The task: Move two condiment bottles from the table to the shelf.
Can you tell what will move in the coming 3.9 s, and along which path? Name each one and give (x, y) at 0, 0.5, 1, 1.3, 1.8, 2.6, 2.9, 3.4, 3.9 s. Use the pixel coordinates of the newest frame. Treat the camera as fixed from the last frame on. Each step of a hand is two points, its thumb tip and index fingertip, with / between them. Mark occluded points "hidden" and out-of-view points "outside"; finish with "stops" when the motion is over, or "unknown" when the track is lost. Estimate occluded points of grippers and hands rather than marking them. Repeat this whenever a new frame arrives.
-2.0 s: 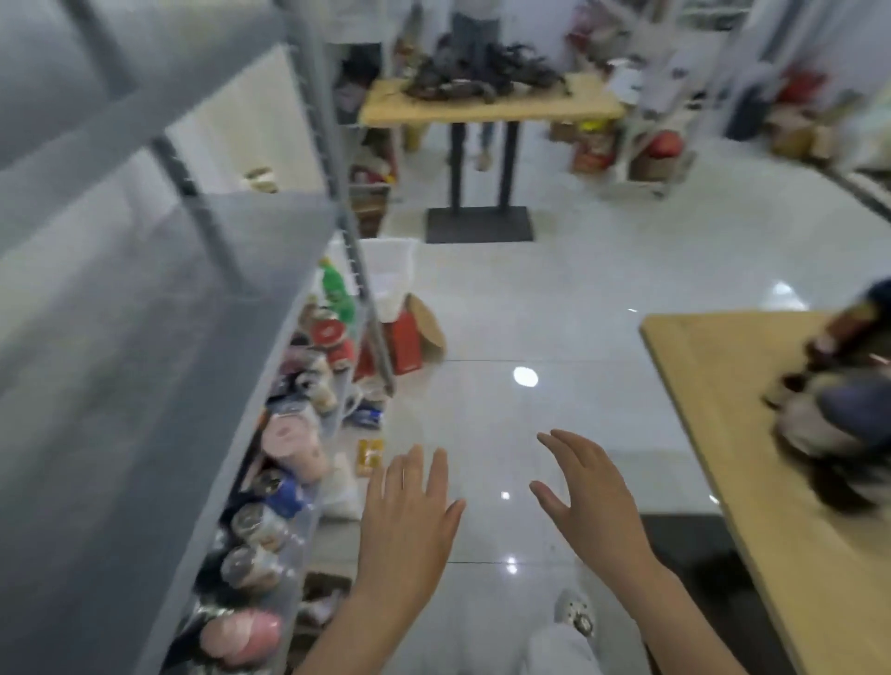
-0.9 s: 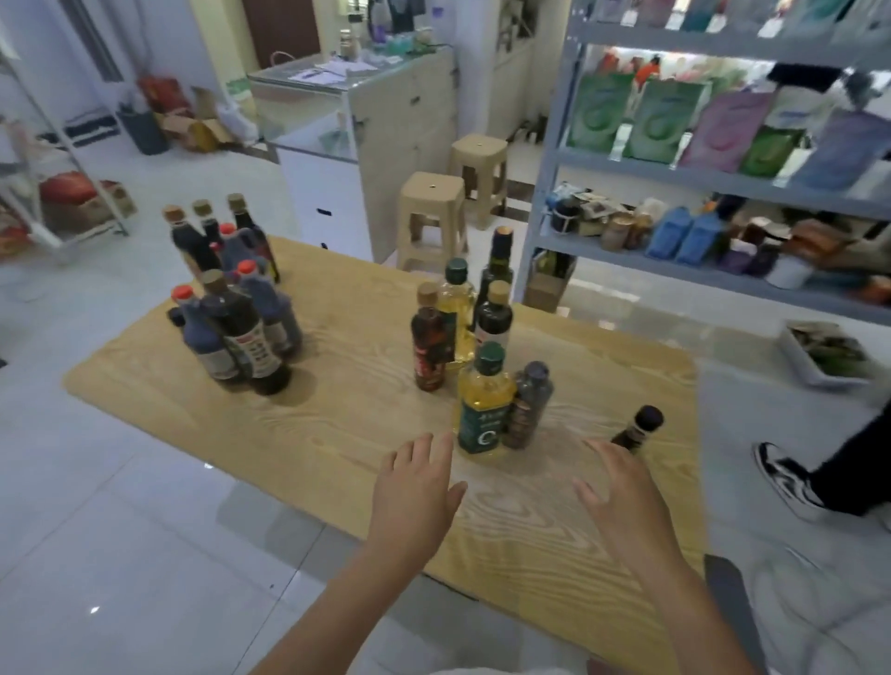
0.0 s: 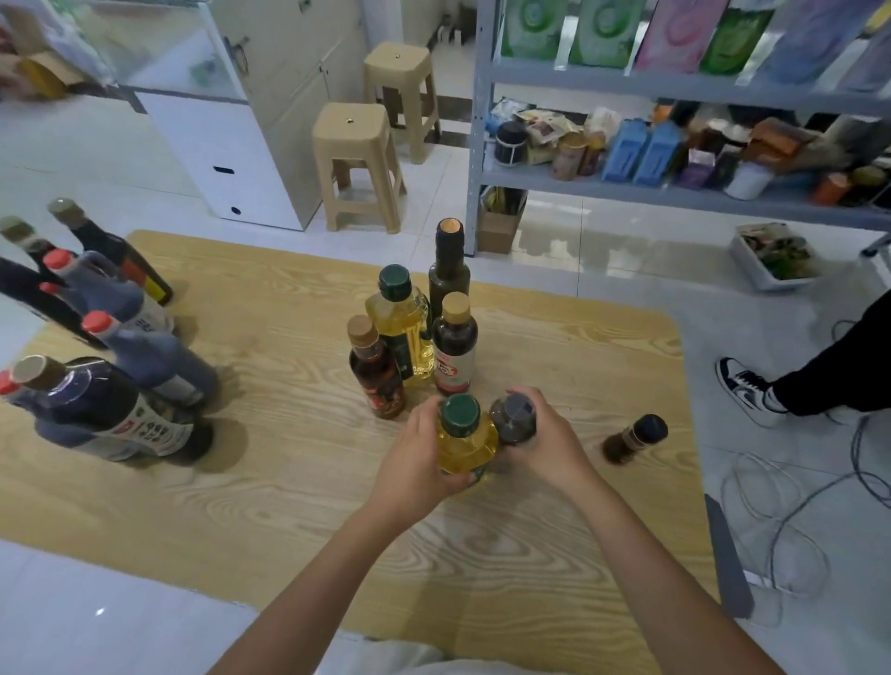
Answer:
camellia oil bottle with green label: (465, 443) (459, 431) (456, 513) (418, 622) outside hidden hidden hidden hidden
black sauce bottle with gold characters: (512, 420) (510, 414) (532, 502) (500, 600) outside hidden hidden hidden hidden
left hand: (477, 476)/(443, 393) (484, 467)/(437, 405) (480, 512)/(436, 473) (432, 598)/(396, 554) outside unknown
right hand: (486, 454)/(505, 390) (482, 448)/(503, 396) (512, 503)/(529, 452) (475, 560)/(479, 507) outside unknown

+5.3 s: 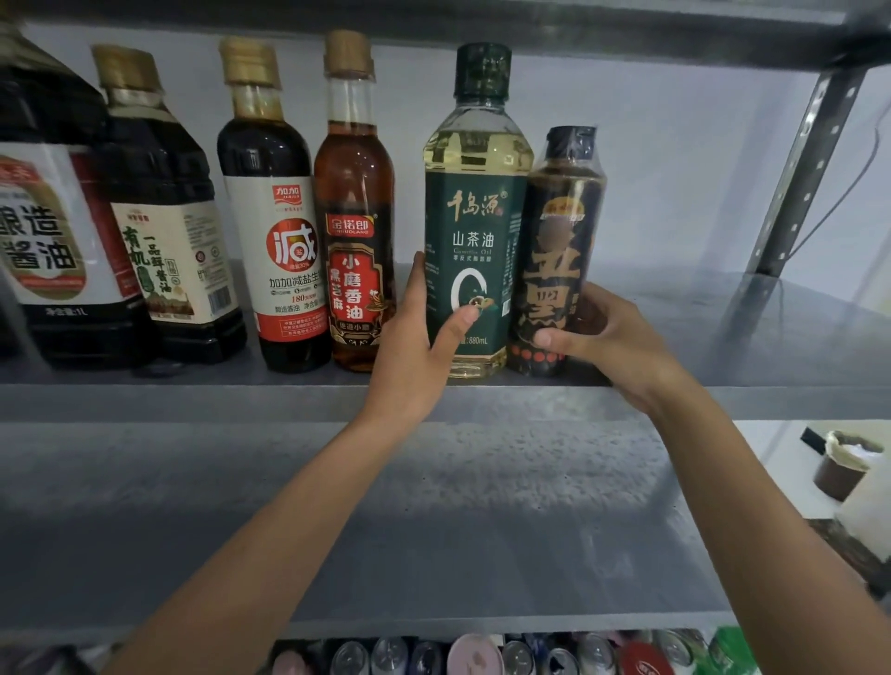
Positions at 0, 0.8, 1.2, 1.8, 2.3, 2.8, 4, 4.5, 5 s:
camellia oil bottle with green label: (473, 230) (506, 328) stops
black sauce bottle with gold characters: (555, 257) (564, 293) stops
left hand: (474, 299)/(433, 244) outside/(573, 666) outside unknown
right hand: (534, 337)/(535, 296) outside outside unknown

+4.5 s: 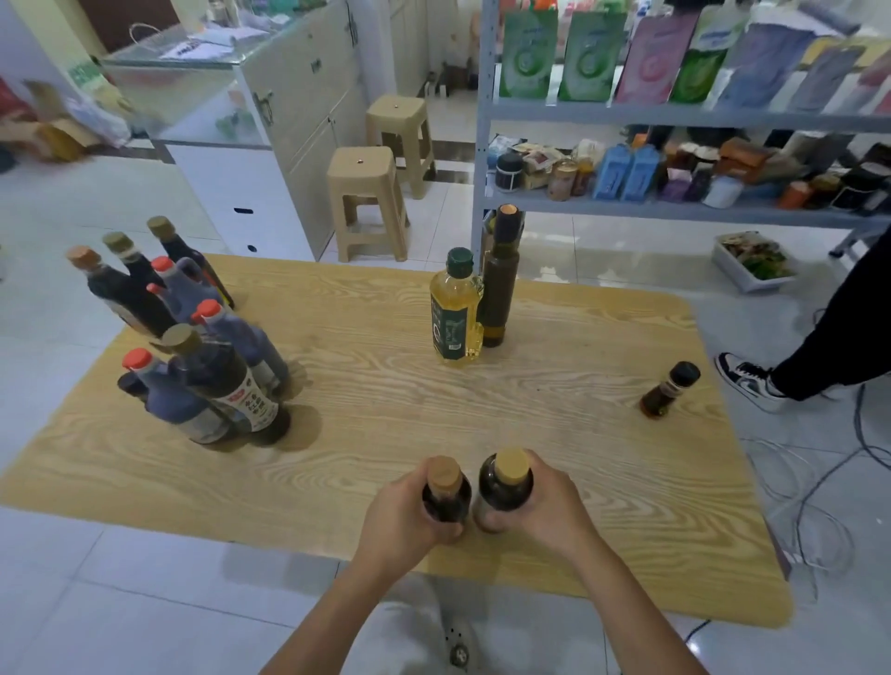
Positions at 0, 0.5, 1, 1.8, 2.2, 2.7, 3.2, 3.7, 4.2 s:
amber sesame oil bottle with red label: (445, 497) (443, 524) outside outside outside hidden hidden hidden hidden
soy sauce bottle with white and red label: (503, 490) (494, 526) (305, 656) outside outside hidden hidden hidden hidden
left hand: (462, 531)/(456, 466) (455, 559)/(446, 497) outside/(216, 640) outside unknown
right hand: (479, 518)/(496, 460) (469, 552)/(489, 496) (292, 649)/(306, 591) outside outside unknown

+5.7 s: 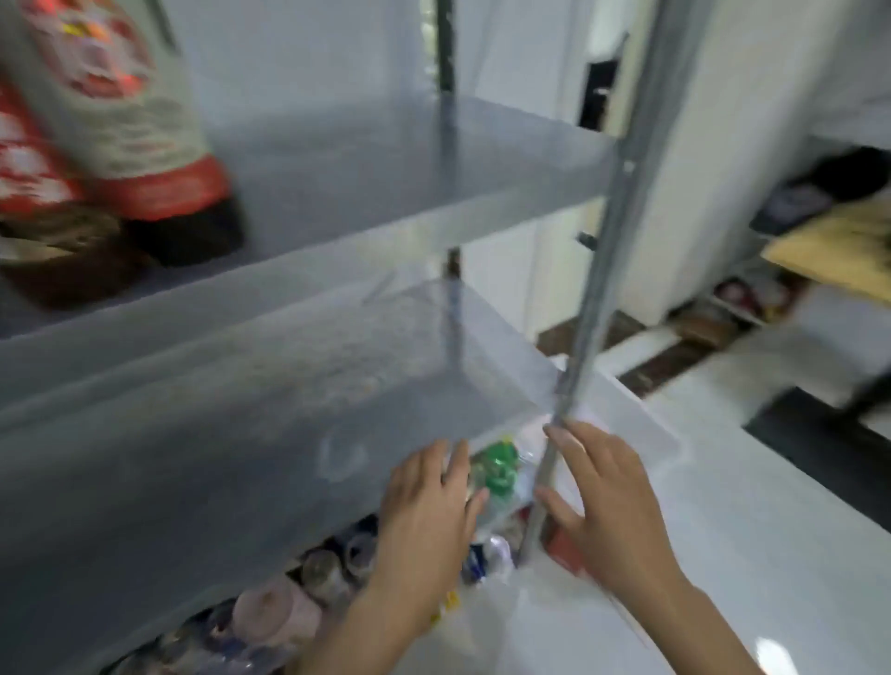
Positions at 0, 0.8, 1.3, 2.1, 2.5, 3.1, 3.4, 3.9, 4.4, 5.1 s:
left hand: (483, 493)/(464, 450) outside unknown

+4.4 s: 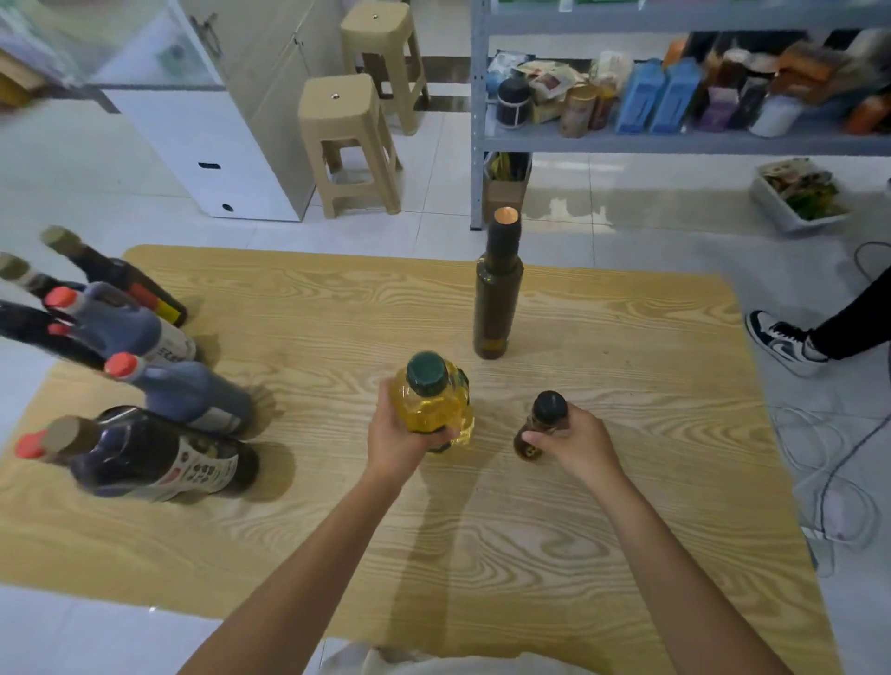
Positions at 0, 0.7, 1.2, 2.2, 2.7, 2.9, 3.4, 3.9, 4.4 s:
camellia oil bottle with green label: (433, 401) outside hidden hidden hidden hidden hidden hidden hidden
small bottle with black cap: (540, 425) outside hidden hidden hidden hidden hidden hidden hidden
left hand: (459, 434)/(414, 380) outside unknown
right hand: (522, 434)/(534, 411) outside unknown

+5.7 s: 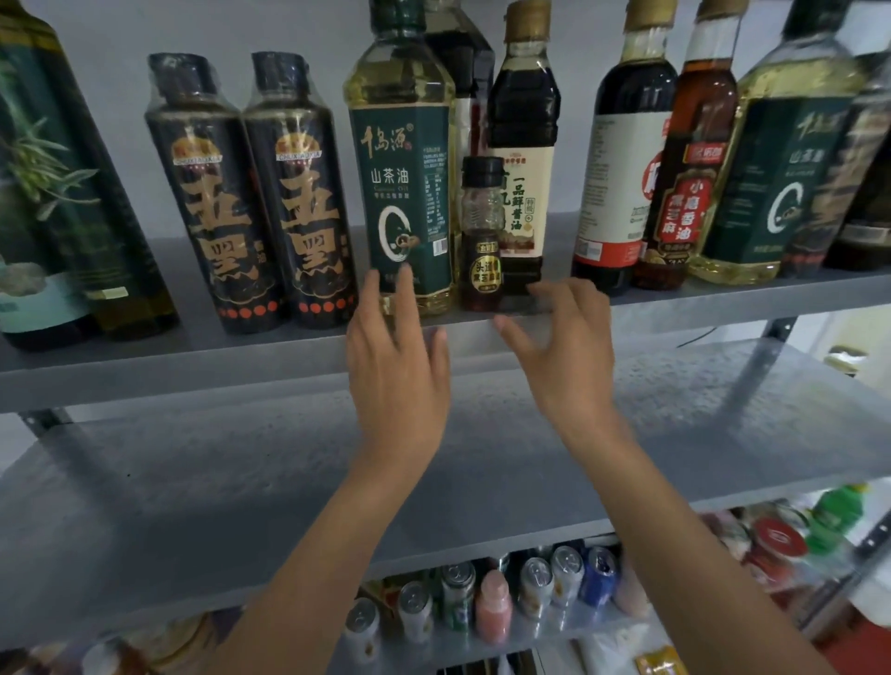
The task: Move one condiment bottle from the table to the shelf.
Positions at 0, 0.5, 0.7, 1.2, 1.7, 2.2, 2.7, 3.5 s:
left hand: (438, 324)/(399, 267) outside/(600, 651) outside outside unknown
right hand: (500, 316)/(533, 288) outside outside unknown

